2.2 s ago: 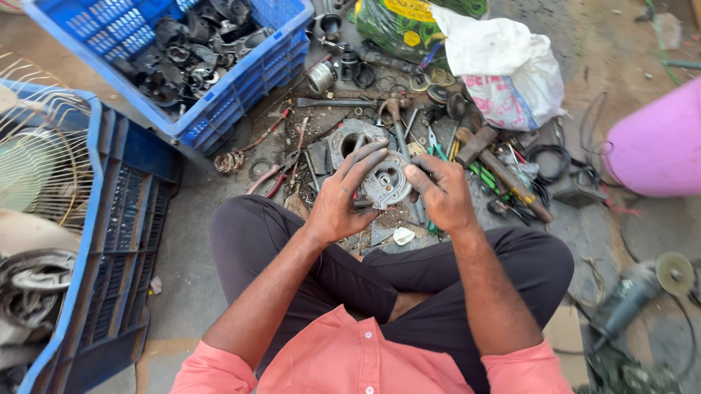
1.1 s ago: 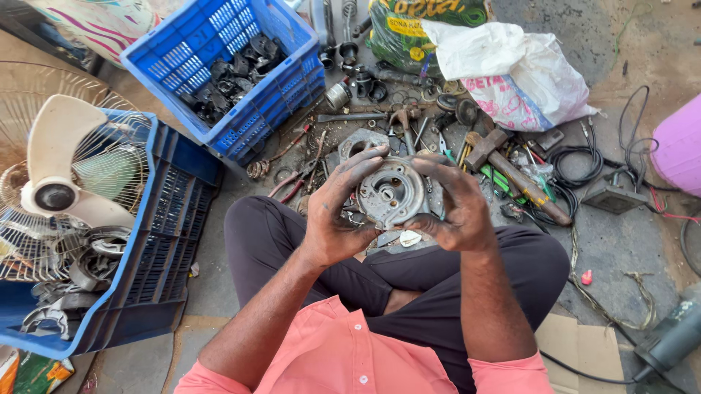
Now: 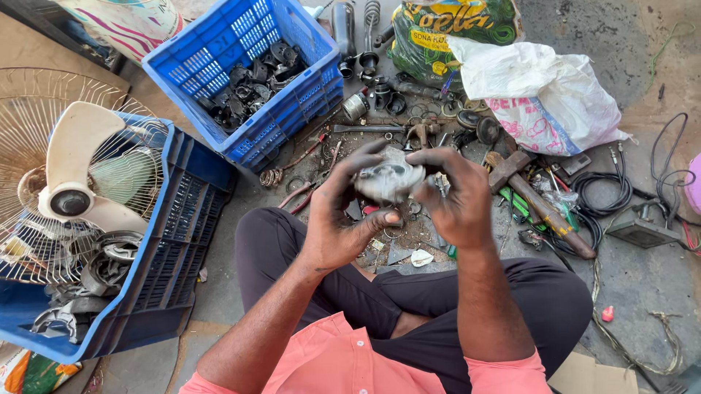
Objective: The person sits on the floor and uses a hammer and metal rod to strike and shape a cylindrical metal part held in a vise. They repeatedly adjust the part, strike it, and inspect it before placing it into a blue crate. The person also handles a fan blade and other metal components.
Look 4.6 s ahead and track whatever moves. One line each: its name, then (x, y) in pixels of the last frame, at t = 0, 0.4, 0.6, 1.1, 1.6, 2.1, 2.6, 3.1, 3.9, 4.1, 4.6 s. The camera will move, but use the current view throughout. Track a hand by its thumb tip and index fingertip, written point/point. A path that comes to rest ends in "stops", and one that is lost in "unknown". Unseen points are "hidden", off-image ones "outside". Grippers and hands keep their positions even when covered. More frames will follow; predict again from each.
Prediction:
round metal part with copper coil: (388, 178) (392, 173) (393, 174) (394, 170) (353, 183) (364, 193) (372, 207) (377, 219) (375, 202) (372, 205) (366, 203)
left hand: (400, 221)/(380, 158) (385, 182)/(387, 158) (379, 177)/(383, 161) (397, 202)/(377, 150) (332, 182)/(349, 167) (360, 215)/(356, 168) (379, 247)/(365, 174) (398, 244)/(383, 178) (368, 207)/(384, 182) (340, 188)/(383, 186) (329, 183)/(381, 185)
right hand: (412, 192)/(414, 163) (425, 159)/(421, 179) (423, 159)/(419, 179) (423, 152)/(403, 161) (420, 162)/(416, 171) (503, 160)/(501, 165) (471, 172)/(472, 176) (453, 179)/(458, 179) (449, 184)/(455, 183) stops

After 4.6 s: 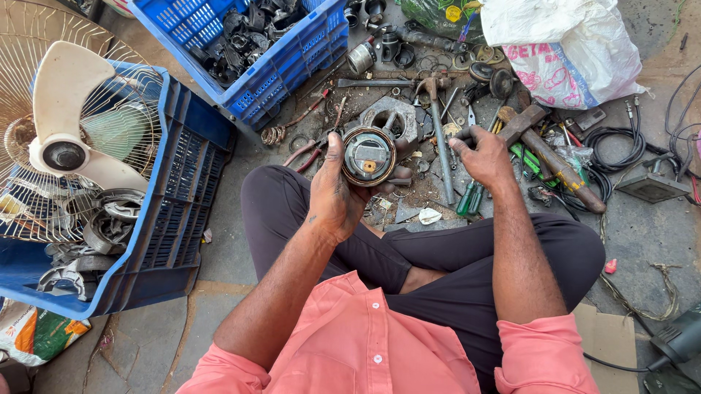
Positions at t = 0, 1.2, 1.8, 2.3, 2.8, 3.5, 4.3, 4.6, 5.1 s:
round metal part with copper coil: (368, 155) (371, 159) (370, 156) (343, 153) (336, 161) (330, 163) (340, 128) (342, 117) (338, 132)
left hand: (329, 134)/(383, 137) (329, 137)/(380, 139) (346, 143)/(371, 134) (319, 134)/(343, 134) (323, 146)/(338, 147) (313, 149)/(331, 147) (354, 125)/(367, 132) (344, 113)/(360, 120) (342, 127)/(337, 118)
right hand: (451, 143)/(458, 140) (449, 146)/(457, 143) (451, 144)/(457, 140) (479, 154)/(492, 149) (585, 159)/(596, 157) (561, 161)/(568, 158) (677, 360)/(694, 350) outside (581, 157)/(589, 151)

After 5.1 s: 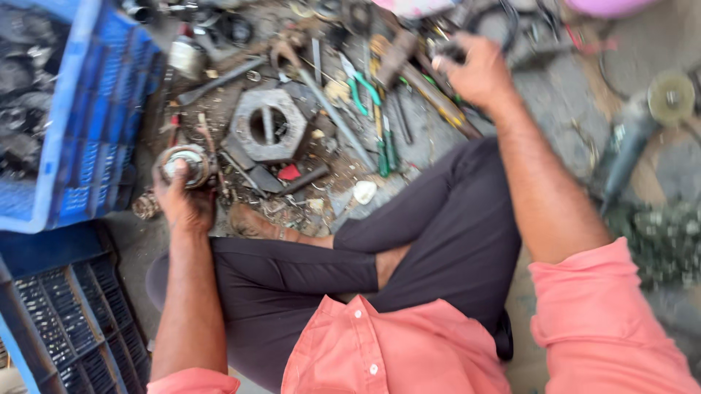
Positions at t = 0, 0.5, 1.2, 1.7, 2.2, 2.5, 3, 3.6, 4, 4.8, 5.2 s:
round metal part with copper coil: (183, 167) (170, 162) (119, 190) (108, 178) (145, 146) (161, 156) (173, 171) (204, 174) (202, 176) (214, 184) (201, 182)
red-handled pliers: hidden hidden hidden hidden (243, 169) (299, 171) (291, 139) (281, 208) (275, 237) (282, 245) (273, 245)
left hand: (181, 161)/(171, 151) (152, 158)/(153, 151) (100, 196)/(100, 186) (91, 180)/(86, 172) (122, 148)/(123, 148) (146, 151)/(141, 141) (168, 164)/(158, 155) (172, 173)/(183, 157) (181, 171)/(188, 147) (207, 180)/(201, 155) (213, 161)/(203, 164)
right hand: (436, 59)/(440, 49) (384, 122)/(391, 105) (236, 211)/(215, 199) (219, 192)/(217, 185) (270, 175)/(256, 152) (311, 167)/(298, 141) (312, 163)/(303, 133) (314, 248)/(268, 204) (323, 271)/(268, 224) (323, 263)/(276, 248) (307, 272)/(279, 263)

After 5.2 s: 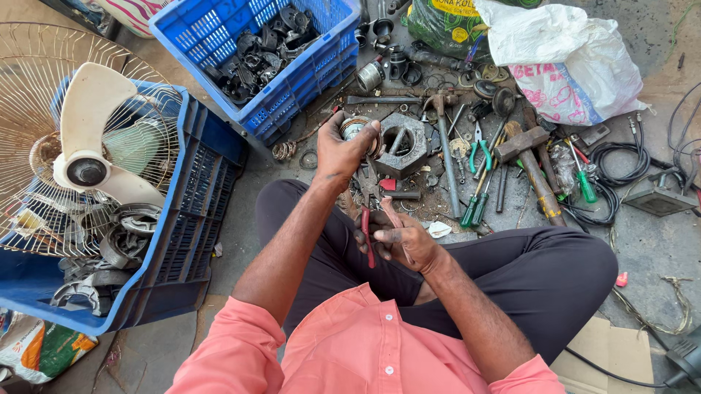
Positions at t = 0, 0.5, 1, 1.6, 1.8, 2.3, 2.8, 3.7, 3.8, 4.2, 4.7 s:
round metal part with copper coil: (359, 134) (358, 140) (352, 142) (353, 154) (355, 140) (372, 126) (379, 127) (383, 126) (369, 127) (382, 126) (383, 136)
red-handled pliers: (372, 200) (369, 204) (381, 212) (428, 173) (394, 171) (509, 132) (442, 146) (426, 168) (448, 175) (425, 211) (404, 216)
left hand: (377, 124)/(366, 125) (373, 127)/(365, 123) (327, 114)/(371, 127) (340, 128)/(355, 120) (343, 128)/(362, 123) (356, 116)/(377, 114) (365, 106)/(389, 101) (356, 101)/(390, 99) (331, 94)/(383, 103) (333, 86)/(408, 103) (335, 95)/(411, 114)
right hand: (380, 236)/(361, 222) (377, 238)/(359, 223) (397, 250)/(369, 232) (431, 188)/(434, 160) (422, 206)/(407, 182) (474, 149)/(494, 135) (446, 168)/(470, 150) (446, 199)/(461, 182) (438, 217)/(448, 197) (419, 246)/(404, 228) (413, 259)/(385, 226)

